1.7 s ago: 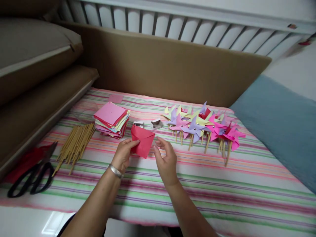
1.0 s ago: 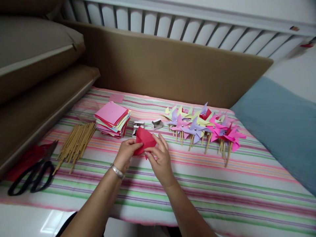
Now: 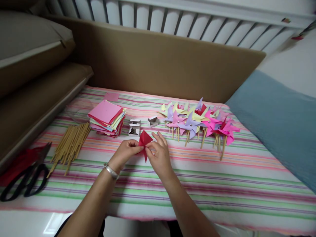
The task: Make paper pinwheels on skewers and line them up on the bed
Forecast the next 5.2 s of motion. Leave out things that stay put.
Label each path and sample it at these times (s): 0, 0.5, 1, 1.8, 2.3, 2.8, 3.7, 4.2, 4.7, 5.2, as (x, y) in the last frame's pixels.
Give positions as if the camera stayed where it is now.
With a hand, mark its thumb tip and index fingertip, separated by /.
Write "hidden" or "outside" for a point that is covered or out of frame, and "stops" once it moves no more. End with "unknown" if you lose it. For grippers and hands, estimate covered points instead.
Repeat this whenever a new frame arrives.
red paper pinwheel: (145, 142) (148, 152) (152, 149) (139, 140) (135, 140) (142, 144) (144, 147) (148, 153) (146, 147) (131, 140)
left hand: (145, 147)/(144, 149) (145, 156)/(143, 157) (147, 147)/(145, 139) (138, 138)/(135, 140) (135, 138)/(133, 138) (145, 145)/(143, 145) (144, 149)/(142, 149) (147, 151)/(147, 145) (149, 144)/(150, 142) (132, 136)/(132, 135)
right hand: (148, 147)/(146, 148) (149, 153)/(150, 133) (150, 150)/(150, 134) (152, 143)/(154, 133) (143, 151)/(140, 150) (147, 146)/(145, 146) (147, 147)/(150, 131) (149, 151)/(147, 136) (149, 144)/(152, 133) (144, 150)/(140, 145)

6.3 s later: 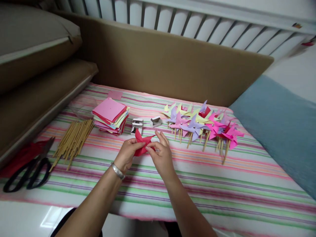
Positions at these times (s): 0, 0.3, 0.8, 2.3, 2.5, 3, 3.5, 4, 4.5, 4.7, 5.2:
red paper pinwheel: (142, 143) (143, 143) (143, 144) (117, 129) (118, 129) (125, 133) (133, 137) (135, 137) (135, 137) (138, 138) (145, 142)
small metal pin: hidden hidden hidden hidden hidden hidden hidden hidden (157, 148) (153, 145) (150, 144)
left hand: (147, 143)/(147, 142) (147, 143)/(148, 142) (149, 144)/(149, 142) (120, 128)/(120, 125) (120, 128)/(119, 126) (128, 132)/(127, 130) (134, 137)/(134, 135) (136, 137)/(135, 136) (137, 136)/(136, 135) (141, 136)/(140, 133) (151, 142)/(152, 139)
right hand: (148, 146)/(147, 148) (149, 146)/(149, 148) (151, 146)/(150, 148) (131, 127)/(133, 125) (132, 128)/(134, 128) (162, 154)/(161, 157) (161, 156)/(158, 156) (161, 154)/(158, 157) (159, 148)/(157, 149) (156, 143)/(154, 143) (152, 144)/(149, 144)

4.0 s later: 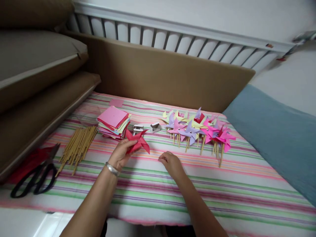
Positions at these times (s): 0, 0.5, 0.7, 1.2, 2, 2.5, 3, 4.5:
red paper pinwheel: (138, 142) (138, 141) (141, 142) (147, 145) (146, 145) (147, 146) stops
small metal pin: hidden (158, 152) (154, 148) (151, 148) stops
left hand: (138, 141)/(138, 140) (140, 141)/(138, 139) (143, 140)/(142, 138) (153, 146)/(153, 143) (151, 145)/(151, 141) (152, 146)/(152, 142) (152, 146)/(153, 143) (153, 148)/(153, 144)
right hand: (161, 158)/(159, 161) (160, 152)/(158, 153) (157, 146)/(155, 147) (153, 148)/(151, 148) (154, 148)/(152, 150) (154, 148)/(152, 150) (154, 148)/(152, 150) (153, 148)/(156, 148)

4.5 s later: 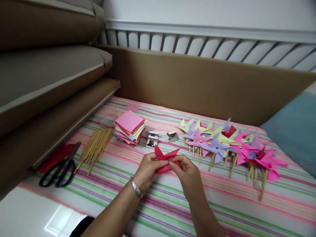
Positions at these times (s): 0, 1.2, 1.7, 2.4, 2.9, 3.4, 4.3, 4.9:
red paper pinwheel: (166, 160) (156, 155) (155, 157) (171, 173) (174, 168) stops
wooden skewer: hidden hidden hidden (183, 178) (175, 160) (173, 161) (173, 161) (171, 159)
left hand: (171, 162)/(171, 156) (158, 153)/(158, 148) (155, 156)/(158, 150) (166, 171)/(165, 169) (168, 163)/(170, 162) (168, 163)/(170, 162) (168, 162)/(168, 161) (168, 162)/(166, 162)

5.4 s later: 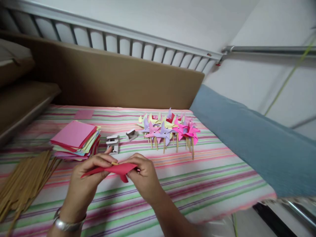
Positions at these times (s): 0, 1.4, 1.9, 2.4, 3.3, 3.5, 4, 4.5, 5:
red paper pinwheel: (116, 170) (181, 132) (178, 130) stops
wooden skewer: (115, 163) (182, 148) stops
pink paper square: (74, 134) (74, 134) (74, 134) (74, 134) (74, 134) (70, 134) (69, 136) (99, 152) (117, 146)
right hand: (124, 167)/(117, 164) (181, 152)/(181, 151) (180, 146)/(181, 144) (174, 176)/(169, 171) (84, 144)/(75, 139) (86, 145)/(74, 140) (74, 146)/(75, 144) (118, 157)/(108, 152) (131, 161)/(124, 153)

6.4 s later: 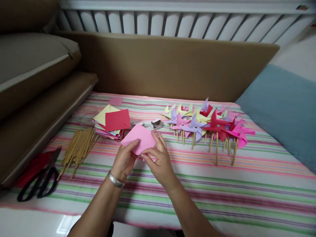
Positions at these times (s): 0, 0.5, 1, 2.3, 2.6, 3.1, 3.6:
pink paper square: (140, 139) (145, 142) (147, 145) (140, 141) (138, 139) (141, 139) (147, 143)
left hand: (140, 139)/(140, 134) (146, 143)/(147, 140) (148, 144)/(149, 139) (139, 141)/(139, 141) (137, 139)/(136, 139) (141, 142)/(141, 140) (145, 144)/(146, 142)
right hand: (145, 153)/(142, 154) (149, 149)/(147, 150) (152, 147)/(152, 148) (150, 148)/(145, 145) (144, 153)/(136, 150) (147, 148)/(145, 149) (150, 146)/(150, 148)

